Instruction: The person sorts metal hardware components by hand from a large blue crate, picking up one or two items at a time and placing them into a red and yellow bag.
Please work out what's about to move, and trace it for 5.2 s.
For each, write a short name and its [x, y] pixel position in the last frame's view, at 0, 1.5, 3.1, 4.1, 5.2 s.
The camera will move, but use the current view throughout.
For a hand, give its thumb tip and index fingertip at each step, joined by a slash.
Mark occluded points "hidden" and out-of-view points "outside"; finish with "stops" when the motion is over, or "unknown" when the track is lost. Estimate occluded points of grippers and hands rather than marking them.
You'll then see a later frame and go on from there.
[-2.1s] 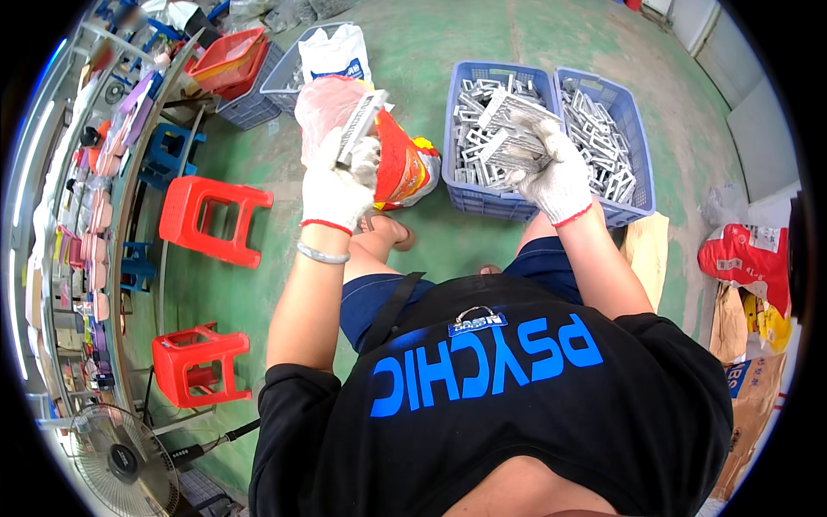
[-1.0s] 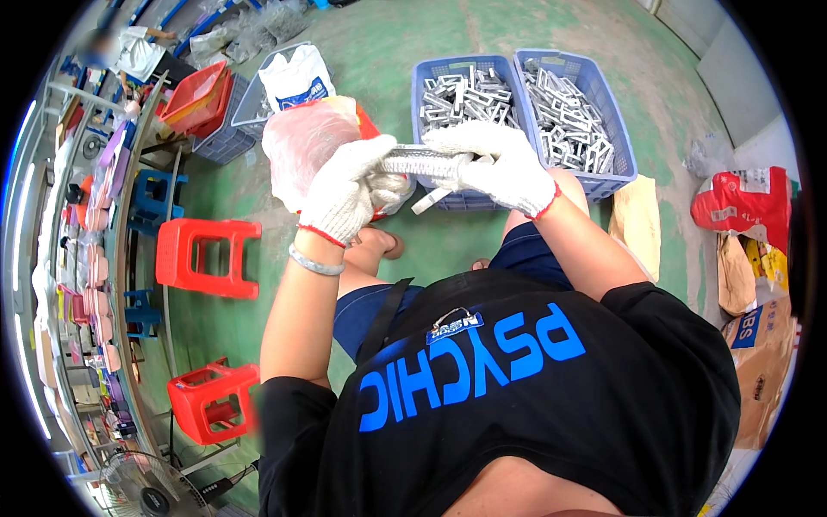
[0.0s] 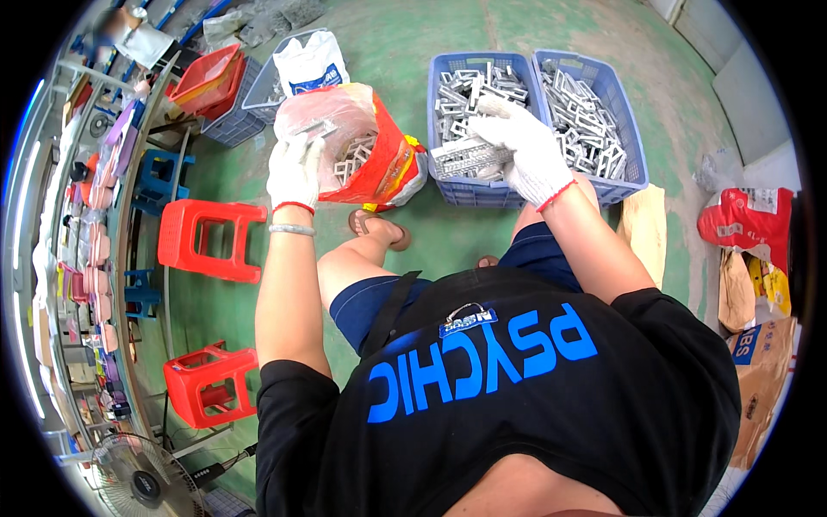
rectangular metal frame: [469, 155] [450, 148] [347, 146] hidden hidden
left hand: [309, 140]/[301, 131] [428, 187]/[384, 112] [353, 167]/[305, 127] [449, 221]/[444, 210] [461, 214]/[455, 216]
right hand: [481, 119]/[479, 103] [500, 74]/[471, 82] [520, 98]/[505, 112] [496, 131]/[510, 131] [469, 117]/[487, 89]

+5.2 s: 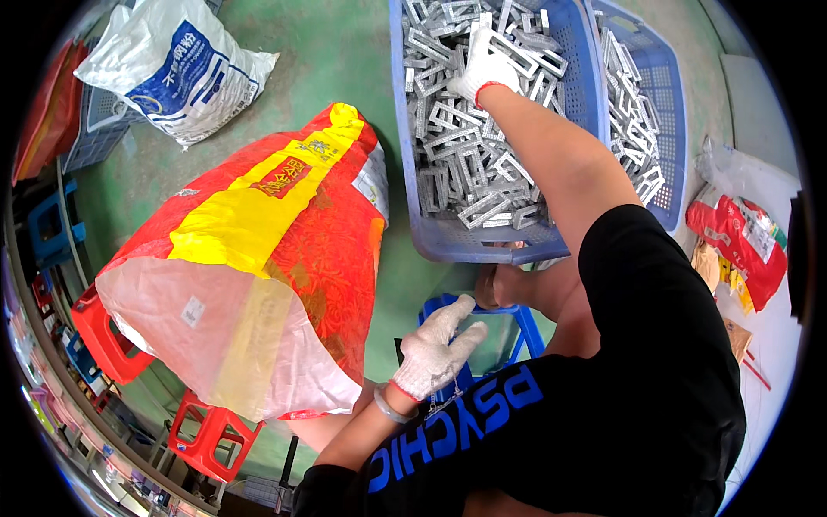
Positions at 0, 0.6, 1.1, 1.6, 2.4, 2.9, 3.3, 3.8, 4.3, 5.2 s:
rectangular metal frame: hidden hidden hidden hidden [554, 486] outside [479, 484] [421, 500] outside outside
rectangular metal frame: hidden hidden hidden [507, 160] [609, 456] [566, 475] [564, 441] [608, 448] [605, 436] [590, 421]
rectangular metal frame: hidden hidden hidden [517, 208] [586, 454] [553, 461] [555, 434] [583, 442] [592, 435] [582, 423]
left hand: [477, 328]/[464, 320] [483, 329]/[471, 321] [487, 330]/[480, 318] [466, 305]/[452, 275] outside/[550, 506] outside outside/[444, 497] outside/[385, 510] outside/[402, 509] outside
right hand: [454, 80]/[490, 33] [473, 78]/[465, 52] [492, 91]/[480, 70] [525, 202]/[505, 167] [618, 463]/[604, 444] [585, 470]/[558, 466] [588, 442]/[554, 428] [622, 443]/[609, 437] [622, 442]/[608, 423] [606, 428]/[587, 409]

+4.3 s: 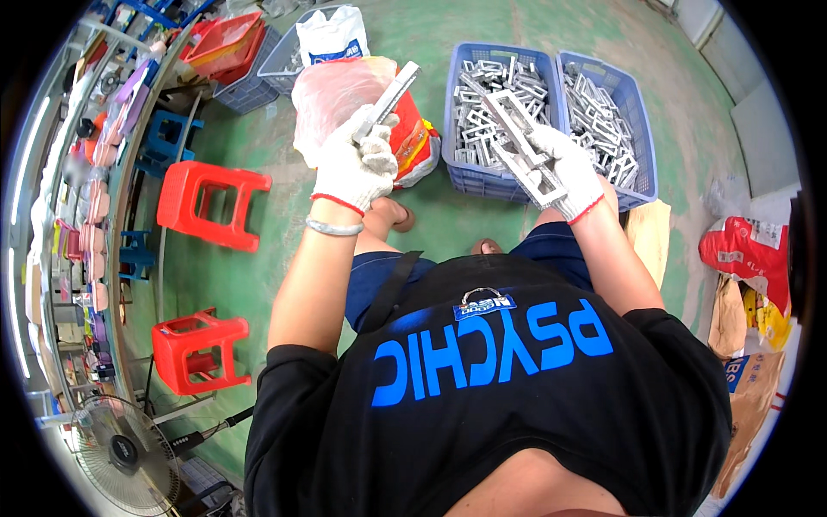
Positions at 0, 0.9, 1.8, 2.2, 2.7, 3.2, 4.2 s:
rectangular metal frame: [516, 124] [507, 128] [488, 121] [482, 125] [491, 136] [487, 134] [483, 141]
rectangular metal frame: hidden hidden hidden hidden [486, 151] [466, 150] [484, 157]
rectangular metal frame: [531, 171] [525, 175] [512, 176] [508, 182] [509, 189] [503, 194] [503, 193]
left hand: [364, 110]/[387, 117] [369, 108]/[375, 100] [402, 94]/[398, 81] [448, 138]/[458, 93] [449, 128]/[465, 95] [453, 124]/[458, 101] [447, 133]/[450, 115]
right hand: [535, 131]/[511, 114] [524, 137]/[502, 122] [512, 138]/[479, 118] [511, 131]/[494, 128] [518, 127]/[492, 132] [516, 107]/[472, 126] [509, 114]/[476, 152]

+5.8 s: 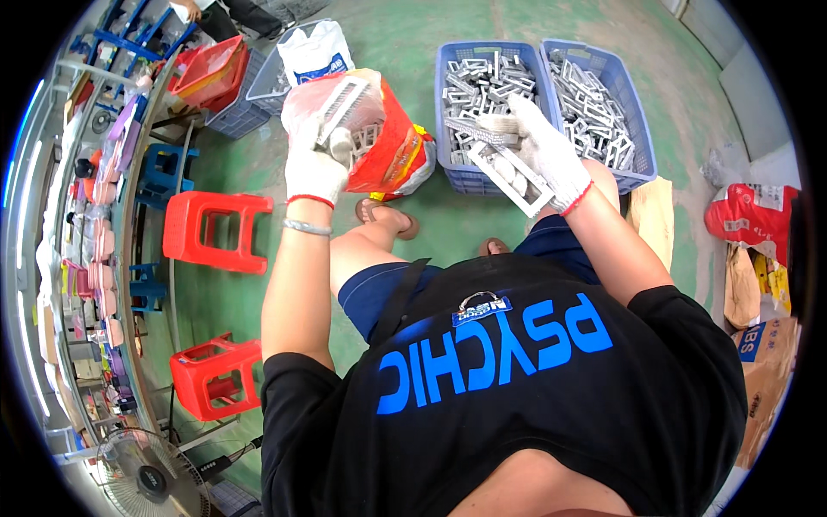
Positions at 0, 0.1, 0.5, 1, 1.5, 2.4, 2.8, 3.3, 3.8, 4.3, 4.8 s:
rectangular metal frame: [481, 131] [480, 131] [449, 132] [435, 140] [418, 134] hidden hidden hidden hidden hidden hidden
rectangular metal frame: [512, 177] [511, 178] [499, 190] [512, 181] [505, 171] [477, 129] [460, 128] [465, 125] [443, 132] [343, 143] hidden
left hand: [316, 119]/[326, 116] [310, 117]/[321, 111] [410, 109]/[424, 126] [412, 141]/[421, 123] [393, 146]/[400, 130] [485, 163]/[501, 172] [442, 150]/[459, 155] [468, 161]/[464, 158] [427, 159]/[417, 154] [347, 142]/[348, 147] [399, 198]/[403, 202]
right hand: [518, 99]/[486, 124] [516, 100]/[483, 123] [485, 145]/[459, 136] [485, 161]/[475, 89] [484, 153]/[479, 89] [493, 101]/[480, 69] [506, 97]/[484, 71] [502, 99]/[482, 73] [487, 106]/[471, 82] [552, 106]/[548, 89] [560, 110]/[562, 97]

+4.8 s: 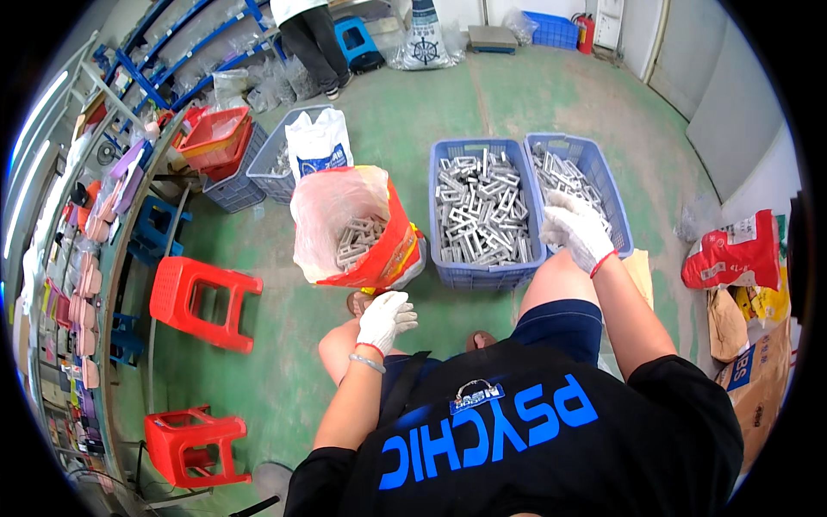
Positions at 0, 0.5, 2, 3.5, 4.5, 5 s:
left hand: [397, 294]/[400, 297] [413, 279]/[423, 284] [468, 282]/[462, 287] [466, 279]/[465, 289] stops
right hand: [548, 208]/[549, 194] [536, 222]/[540, 198] [488, 216]/[484, 188] [490, 228]/[479, 209] [506, 216]/[495, 210] [507, 208]/[497, 204]

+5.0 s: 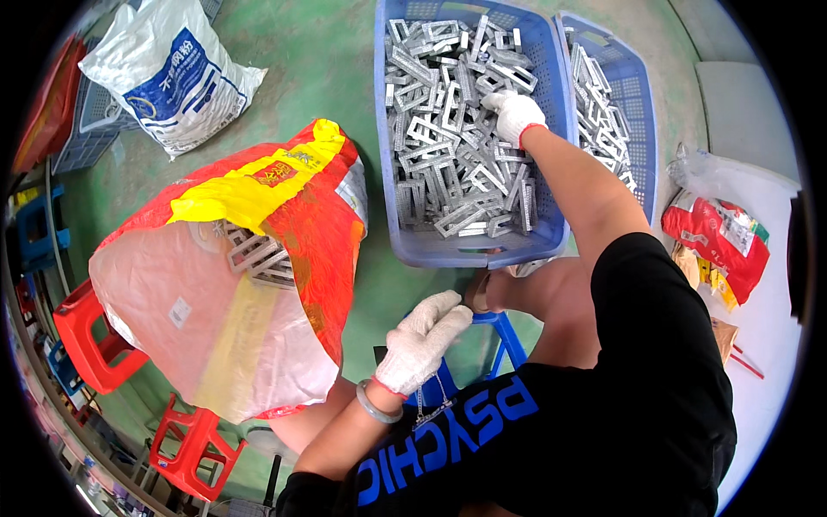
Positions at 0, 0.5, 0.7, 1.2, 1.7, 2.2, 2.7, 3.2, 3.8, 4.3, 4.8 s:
rectangular metal frame: hidden [502, 179] [516, 243] [528, 416] [549, 437] [561, 441] [553, 448] [531, 476] hidden hidden hidden
rectangular metal frame: hidden [516, 159] [524, 213] [548, 404] [567, 423] [604, 418] [602, 412] [591, 411] [583, 474] [569, 474] [555, 477]
rectangular metal frame: hidden hidden [516, 186] [534, 407] [574, 422] [626, 411] [627, 402] [617, 401] [588, 488] [559, 502] [580, 481]
left hand: [463, 316]/[454, 300] [458, 307]/[451, 292] [440, 306]/[441, 290] [479, 440]/[505, 397] [508, 476]/[528, 438] [520, 482]/[540, 433] [532, 484]/[539, 445] [491, 486]/[511, 495] [462, 493]/[411, 406] [548, 495]/[527, 465] [503, 492]/[515, 504]
right hand: [504, 118]/[486, 104] [525, 172]/[514, 137] [543, 236]/[525, 176] [568, 426]/[548, 367] [591, 434]/[587, 392] [617, 422]/[625, 401] [616, 417]/[623, 391] [613, 414]/[618, 388] [609, 473]/[611, 450] [568, 491]/[582, 469] [582, 487]/[607, 430]

